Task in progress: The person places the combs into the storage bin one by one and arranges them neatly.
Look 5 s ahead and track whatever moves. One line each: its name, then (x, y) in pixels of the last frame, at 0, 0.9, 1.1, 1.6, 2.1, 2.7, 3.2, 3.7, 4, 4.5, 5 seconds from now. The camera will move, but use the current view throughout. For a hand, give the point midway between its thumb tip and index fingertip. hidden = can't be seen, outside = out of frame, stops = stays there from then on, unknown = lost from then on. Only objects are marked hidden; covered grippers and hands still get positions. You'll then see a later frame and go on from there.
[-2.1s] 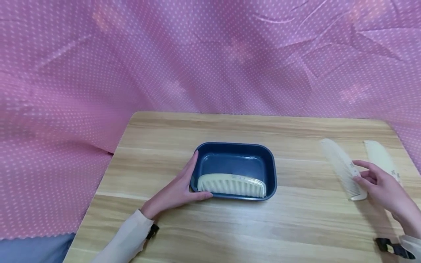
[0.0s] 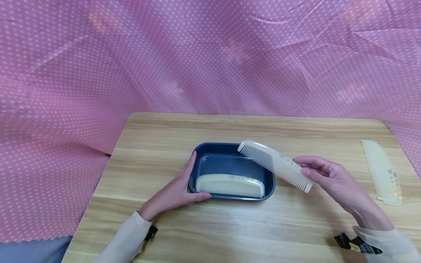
cream plastic comb: (276, 164) (245, 173) (240, 177) (233, 181) (230, 184) stops
right hand: (295, 165) (264, 172) (259, 174) (249, 174) (245, 176) (244, 178) (243, 177) (249, 173) (259, 168) (285, 160) (310, 154)

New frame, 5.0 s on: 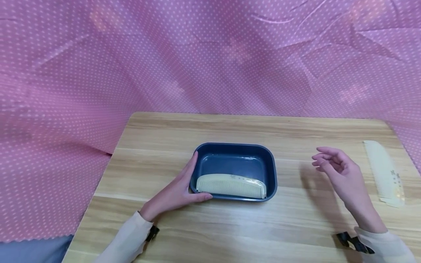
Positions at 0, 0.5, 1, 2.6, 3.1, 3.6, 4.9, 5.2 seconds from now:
cream plastic comb: (385, 172) (385, 172) (385, 172) (384, 168) (384, 168) (379, 167) (340, 154) (330, 155)
right hand: (312, 155) (336, 156) (354, 160) (386, 175) (390, 173) (384, 169) (349, 164) (341, 163)

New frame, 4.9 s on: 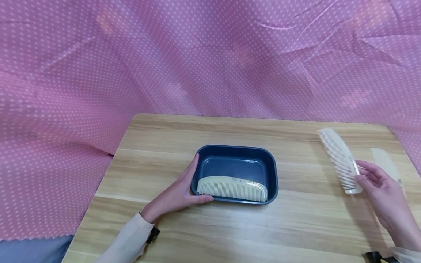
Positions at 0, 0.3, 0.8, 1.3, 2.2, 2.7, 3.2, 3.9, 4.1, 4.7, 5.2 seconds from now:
cream plastic comb: (341, 159) (330, 160) (312, 160) (296, 162) (272, 166) (256, 172) (242, 177) (232, 185) stops
right hand: (350, 169) (342, 168) (327, 168) (314, 167) (292, 166) (274, 171) (258, 174) (246, 180) (246, 181) stops

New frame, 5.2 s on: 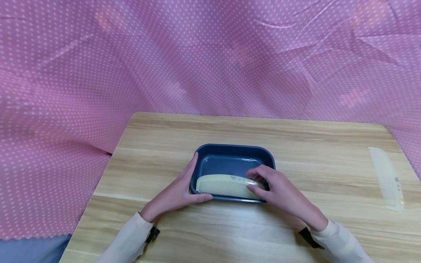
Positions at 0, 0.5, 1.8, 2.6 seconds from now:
right hand: (244, 181) (254, 177) (327, 158) (362, 169)

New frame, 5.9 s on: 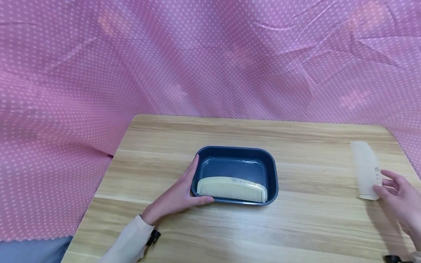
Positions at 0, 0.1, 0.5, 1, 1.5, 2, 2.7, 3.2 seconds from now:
cream plastic comb: hidden (360, 168) (339, 159) (316, 158) (295, 159) (276, 162) (253, 171) (241, 174)

